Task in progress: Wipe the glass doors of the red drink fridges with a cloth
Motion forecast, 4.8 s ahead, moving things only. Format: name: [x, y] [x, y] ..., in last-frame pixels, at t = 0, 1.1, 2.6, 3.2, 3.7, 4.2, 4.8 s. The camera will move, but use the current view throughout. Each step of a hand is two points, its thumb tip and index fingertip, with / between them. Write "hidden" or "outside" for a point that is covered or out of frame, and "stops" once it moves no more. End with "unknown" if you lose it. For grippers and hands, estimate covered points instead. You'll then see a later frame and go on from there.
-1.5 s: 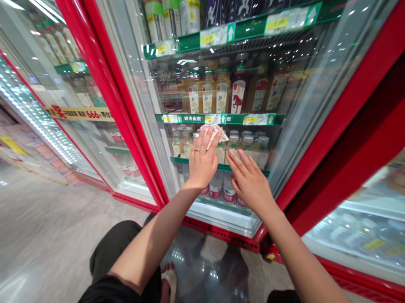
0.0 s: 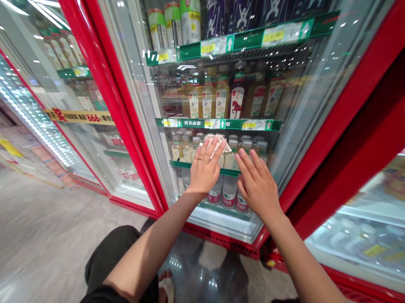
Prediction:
white cloth: [216, 144] [219, 146] [222, 141] [230, 144] [233, 143] [236, 145] [244, 149]
left hand: [213, 161]/[224, 141] [216, 163]/[226, 143] [221, 161]/[232, 138] [223, 161]/[239, 142] [226, 161]/[242, 141] [229, 164]/[247, 144] [235, 166]/[255, 147]
right hand: [240, 175]/[239, 155] [251, 179]/[253, 159] [254, 181]/[252, 158] [254, 180]/[252, 159] [254, 181]/[253, 160] [258, 181]/[259, 163] [259, 181]/[256, 160]

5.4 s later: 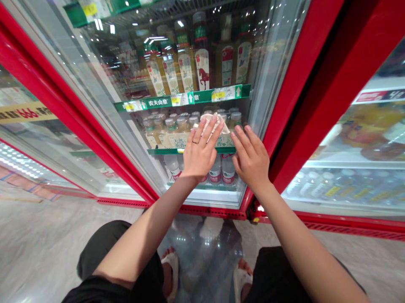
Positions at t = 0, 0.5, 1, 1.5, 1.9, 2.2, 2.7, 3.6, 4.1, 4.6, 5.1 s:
white cloth: [214, 125] [218, 122] [219, 119] [224, 113] [219, 114] [226, 125] [226, 123] [242, 107] [247, 107] [254, 107] [265, 114]
left hand: [209, 145]/[223, 120] [213, 143]/[228, 117] [215, 140]/[230, 113] [219, 137]/[233, 110] [214, 137]/[229, 110] [218, 144]/[235, 121] [219, 143]/[235, 118] [234, 134]/[252, 103] [238, 133]/[259, 100] [244, 134]/[270, 103] [256, 136]/[284, 109]
right hand: [237, 152]/[233, 132] [238, 152]/[234, 131] [241, 152]/[236, 130] [242, 151]/[237, 131] [243, 152]/[239, 131] [243, 151]/[241, 131] [245, 151]/[243, 132] [254, 150]/[251, 130] [259, 151]/[259, 130] [266, 155]/[264, 135] [271, 159]/[271, 140]

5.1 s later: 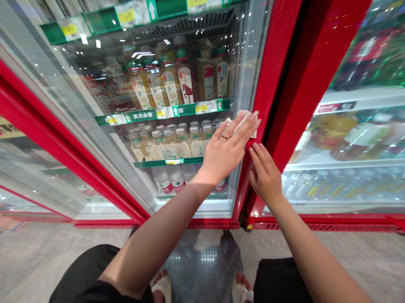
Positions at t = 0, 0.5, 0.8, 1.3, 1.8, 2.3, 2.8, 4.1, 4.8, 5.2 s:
white cloth: [244, 125] [247, 129] [250, 130] [256, 127] [249, 137] [243, 141] [233, 144] [215, 148] [204, 154] [207, 158]
left hand: [238, 145]/[259, 121] [243, 141]/[263, 126] [249, 143]/[268, 130] [256, 142]/[270, 131] [248, 152]/[264, 137] [240, 156]/[260, 142] [227, 157]/[246, 142] [209, 159]/[221, 141] [181, 169]/[175, 154] [178, 173]/[170, 158]
right hand: [254, 167]/[251, 149] [260, 167]/[255, 152] [260, 167]/[254, 153] [260, 168]/[255, 154] [261, 169]/[253, 154] [260, 169]/[255, 154] [256, 168]/[252, 152] [221, 164]/[218, 147] [206, 154]/[195, 143] [205, 168]/[198, 148]

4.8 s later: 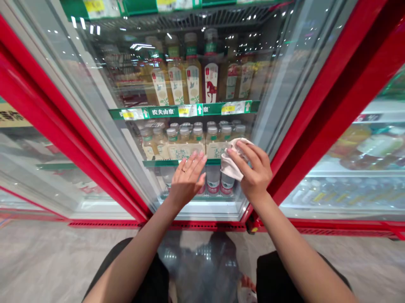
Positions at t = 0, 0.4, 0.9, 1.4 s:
white cloth: [237, 158] [237, 163] [236, 163] [229, 163]
left hand: [202, 172]/[205, 157] [199, 176]/[200, 161] [200, 174]/[204, 159] [190, 175]/[191, 156]
right hand: [236, 158]/[229, 147] [229, 172]/[230, 152] [233, 166]/[222, 155] [217, 177]/[221, 153]

